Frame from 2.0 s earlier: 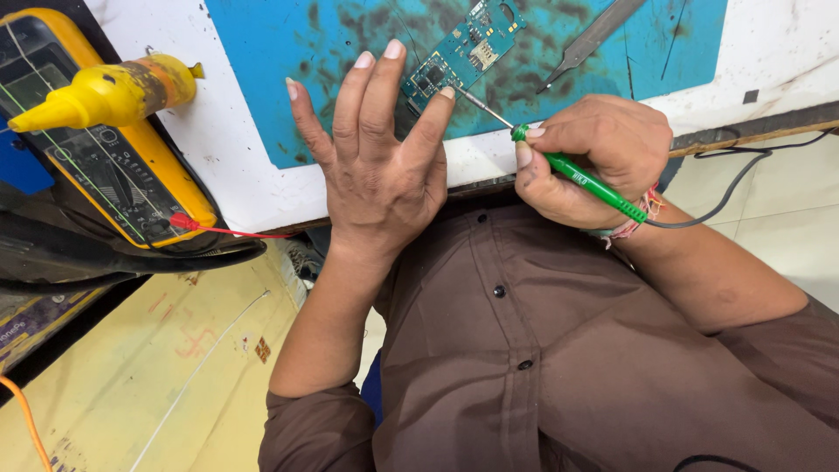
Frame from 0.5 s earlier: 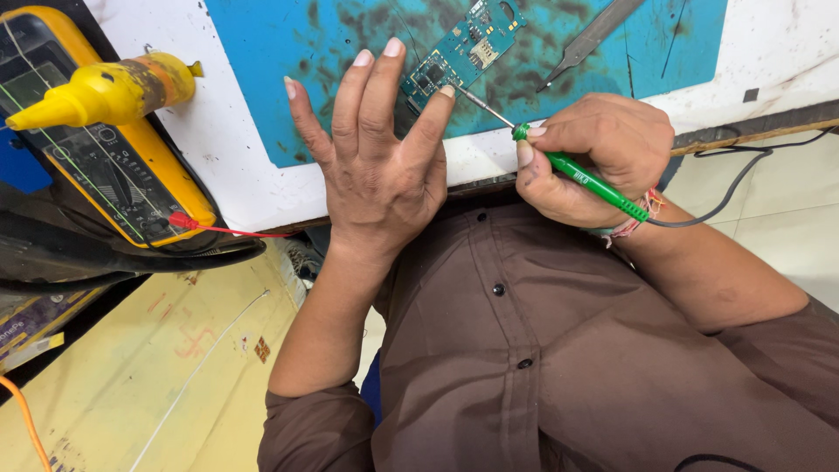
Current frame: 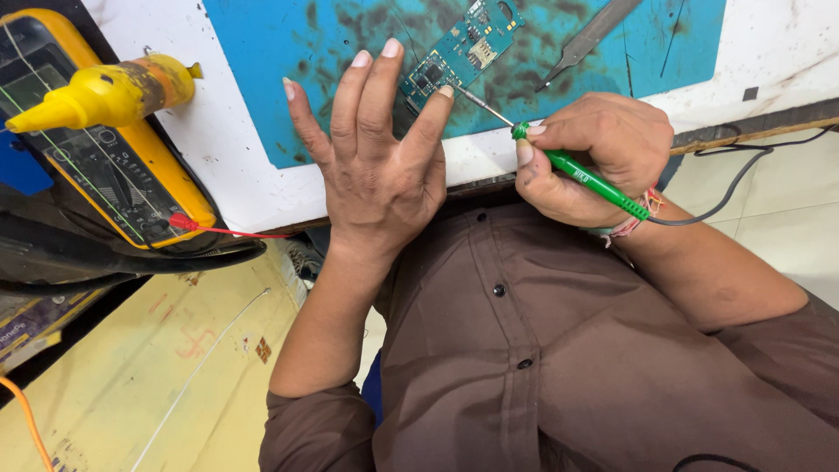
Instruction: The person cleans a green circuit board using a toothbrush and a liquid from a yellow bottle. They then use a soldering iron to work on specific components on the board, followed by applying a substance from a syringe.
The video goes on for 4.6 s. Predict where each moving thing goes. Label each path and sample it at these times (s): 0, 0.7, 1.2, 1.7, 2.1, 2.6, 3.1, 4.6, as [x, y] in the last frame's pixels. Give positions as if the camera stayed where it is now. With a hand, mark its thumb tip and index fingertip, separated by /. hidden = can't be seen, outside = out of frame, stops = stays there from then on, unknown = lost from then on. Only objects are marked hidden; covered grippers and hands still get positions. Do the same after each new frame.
green soldering iron: [557, 159] [557, 158] [557, 160] [557, 162] [558, 160] [564, 157] [561, 157] [659, 147]
left hand: [422, 135]/[444, 101] [422, 133]/[445, 99] [423, 134]/[445, 100] [422, 135]/[444, 102] [422, 135]/[444, 101] [431, 125]/[424, 77] [427, 131]/[443, 100] [434, 118]/[414, 66]
right hand: [522, 139]/[544, 136] [523, 139]/[546, 136] [523, 140]/[548, 135] [524, 141]/[548, 136] [523, 140]/[548, 138] [534, 138]/[559, 136] [529, 136]/[555, 133] [628, 105]/[637, 86]

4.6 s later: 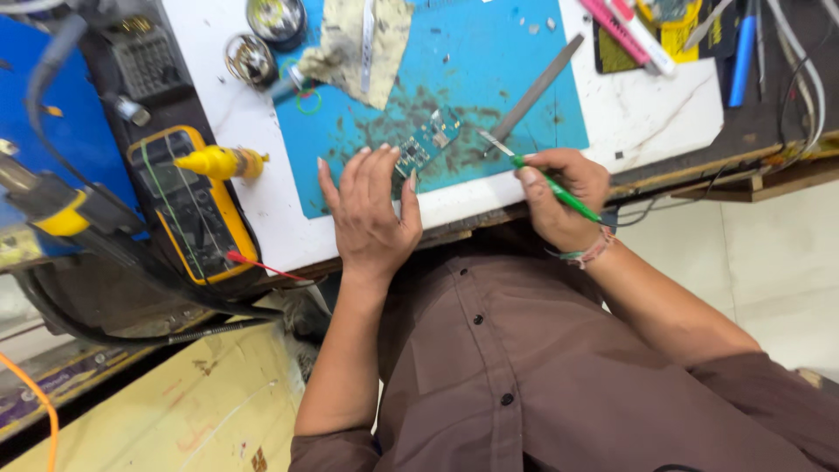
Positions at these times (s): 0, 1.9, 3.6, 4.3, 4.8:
green circuit board: [426, 142] [421, 121] [427, 115] stops
curved metal tweezers: [367, 42] [367, 42] hidden [544, 75] [516, 91]
white syringe with green label: [299, 79] [299, 79] [299, 79] [340, 30] [358, 75]
left hand: [409, 181]/[393, 149] [414, 160]/[397, 127] [420, 105]/[384, 50] [354, 59]/[323, 12] [363, 93]/[354, 53]
right hand: [519, 158]/[524, 148] outside outside [543, 70]/[553, 58] [497, 101]/[499, 76]

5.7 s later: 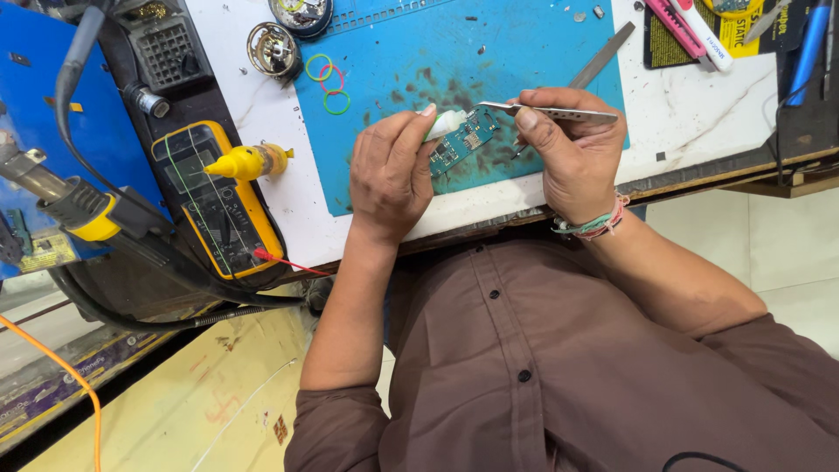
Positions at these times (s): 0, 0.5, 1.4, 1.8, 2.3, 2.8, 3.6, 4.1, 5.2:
green circuit board: [461, 142] [461, 142] [461, 142] [461, 142] [461, 142] [461, 142] [461, 142] [446, 142] [444, 137]
curved metal tweezers: [548, 113] [541, 108] [538, 109] [539, 111] [538, 113] [551, 107] [530, 161] [491, 181] [483, 186]
white syringe with green label: [422, 132] [423, 132] [423, 133] [423, 133] [423, 133] [425, 132] [366, 113] stops
left hand: [434, 137]/[431, 108] [433, 139]/[431, 109] [431, 140]/[432, 110] [433, 140]/[432, 111] [434, 138]/[432, 109] [432, 137]/[432, 110] [437, 169]/[413, 135] [447, 183]/[418, 156] [448, 182]/[420, 157]
right hand: [527, 117]/[530, 96] [521, 114]/[523, 96] [516, 99]/[518, 79] [515, 103]/[518, 82] [510, 103]/[512, 86] [536, 110]/[536, 96] [508, 160]/[512, 145] [479, 180]/[475, 163] [476, 192]/[464, 174]

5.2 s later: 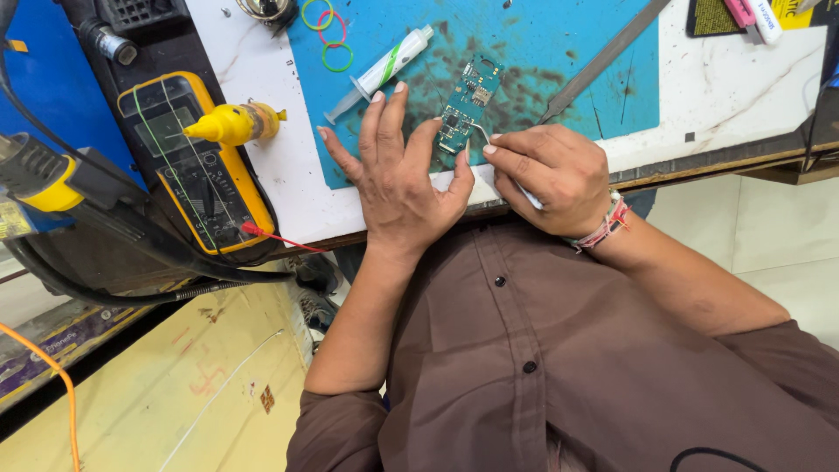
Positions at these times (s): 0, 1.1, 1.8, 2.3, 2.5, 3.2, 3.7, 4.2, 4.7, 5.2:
green circuit board: [469, 105] [458, 113] [456, 113] [457, 112] [459, 114] [466, 122] [471, 127] stops
curved metal tweezers: [505, 161] [528, 157] [514, 165] [515, 163] [523, 165] [550, 139] [538, 143] [526, 149] [521, 151] [520, 151]
left hand: [465, 155]/[436, 125] [479, 161]/[453, 119] stops
right hand: [498, 168]/[489, 148] [504, 155]/[513, 134] [495, 165]/[500, 145] [497, 162]/[502, 146] [500, 161]/[508, 145] [521, 139]/[539, 117] [513, 135]/[516, 117] [506, 143]/[512, 125] [500, 143]/[506, 128] [499, 143]/[505, 130]

